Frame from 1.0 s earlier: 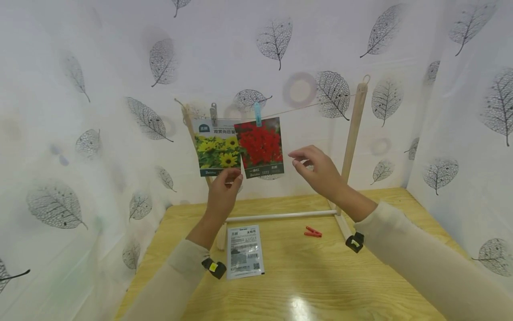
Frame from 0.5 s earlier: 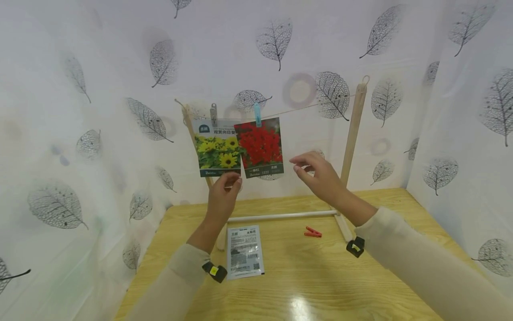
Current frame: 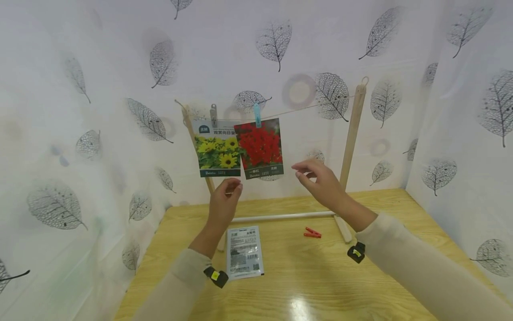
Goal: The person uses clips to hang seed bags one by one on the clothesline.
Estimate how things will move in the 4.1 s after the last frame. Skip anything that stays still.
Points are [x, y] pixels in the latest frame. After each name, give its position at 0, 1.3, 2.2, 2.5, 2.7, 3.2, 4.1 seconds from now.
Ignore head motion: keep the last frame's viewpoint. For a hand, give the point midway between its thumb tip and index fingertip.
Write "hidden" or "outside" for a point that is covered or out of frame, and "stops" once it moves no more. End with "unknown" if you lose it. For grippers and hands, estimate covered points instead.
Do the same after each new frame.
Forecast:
left hand: [241, 184] [238, 196] [236, 208] [235, 210] [236, 212] [236, 219] [234, 236]
right hand: [294, 171] [298, 183] [300, 193] [301, 196] [301, 199] [303, 205] [306, 221]

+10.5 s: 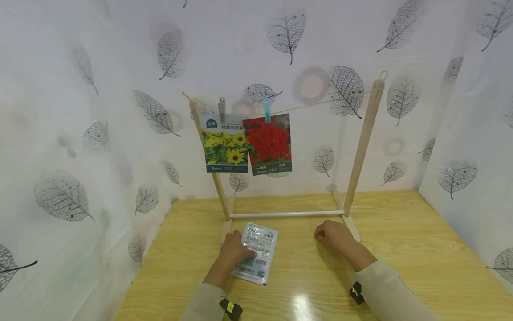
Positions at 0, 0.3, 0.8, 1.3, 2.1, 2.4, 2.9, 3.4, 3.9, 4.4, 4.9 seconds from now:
silver-white seed bag: [256, 253] [257, 253] [256, 252] [257, 251] [258, 246] [258, 246] [259, 246] [260, 245] [262, 245] [265, 243] [267, 241]
right hand: [317, 239] [316, 239] [316, 238] [317, 237] [318, 232] [318, 230] stops

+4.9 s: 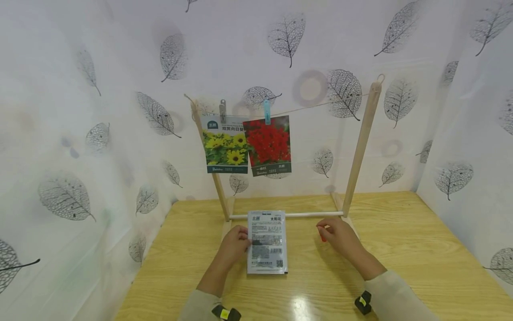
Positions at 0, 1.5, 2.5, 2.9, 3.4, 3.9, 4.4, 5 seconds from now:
silver-white seed bag: [267, 242] [270, 237] [273, 235] [273, 234] [273, 234] [273, 232] [272, 231] [273, 227]
red clothespin: [322, 235] [326, 229] [330, 224] [331, 222] [332, 220] [331, 216] [331, 213] [333, 209]
left hand: [249, 238] [252, 234] [255, 232] [255, 232] [256, 231] [256, 230] [255, 227] [255, 224]
right hand: [318, 229] [322, 223] [326, 220] [327, 217] [328, 215] [327, 212] [328, 209] [330, 205]

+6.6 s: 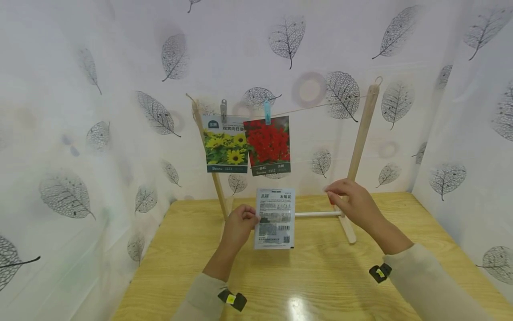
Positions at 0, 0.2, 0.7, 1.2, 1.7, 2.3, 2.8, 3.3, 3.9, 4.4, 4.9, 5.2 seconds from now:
silver-white seed bag: [275, 218] [276, 218] [279, 213] [280, 207] [283, 203] [286, 196] [289, 193] [294, 189] [297, 184] [298, 181] [299, 176] [298, 173]
red clothespin: [331, 198] [331, 196] [332, 191] [331, 185] [330, 180] [333, 173] [334, 169] [336, 163] [335, 156] [335, 148] [335, 138] [333, 133]
left hand: [258, 216] [258, 215] [261, 211] [263, 206] [265, 201] [268, 195] [271, 191] [275, 188] [278, 184] [280, 182] [281, 179] [281, 177]
right hand: [328, 194] [328, 192] [329, 186] [329, 181] [328, 176] [331, 169] [332, 164] [333, 159] [333, 151] [334, 142] [333, 132] [332, 127]

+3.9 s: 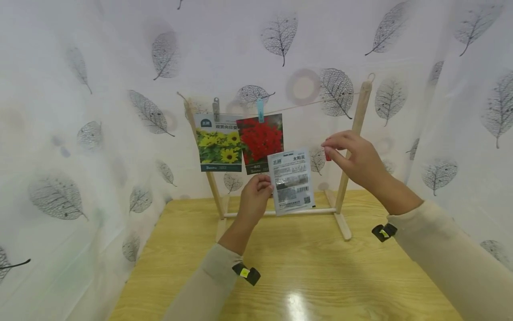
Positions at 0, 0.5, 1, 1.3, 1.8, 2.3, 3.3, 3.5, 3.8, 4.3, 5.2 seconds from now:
silver-white seed bag: [291, 182] [292, 179] [293, 174] [292, 171] [293, 169] [295, 166] [301, 160] [300, 159] [300, 157] [304, 155] [306, 150]
red clothespin: [328, 154] [328, 146] [328, 136] [326, 130] [321, 120] [318, 110] [313, 98] [312, 97] [312, 98] [309, 100] [308, 109]
left hand: [272, 182] [274, 181] [275, 178] [275, 175] [275, 172] [277, 171] [282, 164] [282, 163] [283, 162] [284, 160] [285, 152]
right hand: [326, 149] [327, 140] [326, 130] [325, 124] [320, 116] [319, 109] [314, 97] [314, 94] [315, 90] [311, 91] [308, 101]

